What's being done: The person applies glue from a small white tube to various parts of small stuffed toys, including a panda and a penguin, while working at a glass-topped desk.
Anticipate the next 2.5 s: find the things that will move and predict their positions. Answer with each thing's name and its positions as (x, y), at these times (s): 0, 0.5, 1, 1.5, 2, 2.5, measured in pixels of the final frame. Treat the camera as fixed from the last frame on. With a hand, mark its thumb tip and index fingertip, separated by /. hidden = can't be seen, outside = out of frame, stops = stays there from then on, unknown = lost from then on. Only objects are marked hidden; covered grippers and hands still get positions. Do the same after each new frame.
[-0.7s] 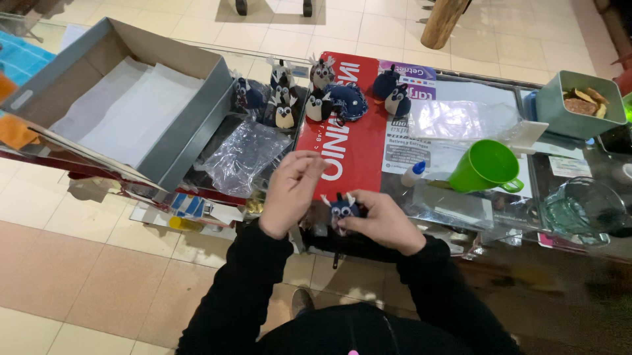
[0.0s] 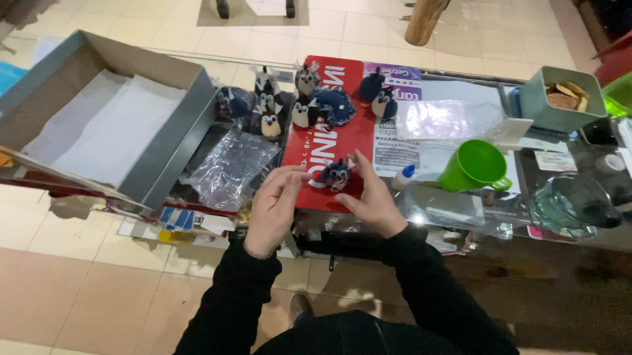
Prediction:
white glue bottle with blue cap: (403, 177) (403, 177) (403, 174) (402, 165) (392, 169) (390, 170)
left hand: (296, 174)/(312, 176) (322, 180)/(358, 179) (319, 184)/(368, 184) (319, 182)/(367, 181) (313, 181)/(361, 180) (313, 180)/(361, 181)
right hand: (336, 198)/(357, 150) (394, 204)/(415, 186) (395, 188)/(410, 168) (399, 173)/(404, 155) (385, 171)/(392, 156) (381, 171)/(388, 162)

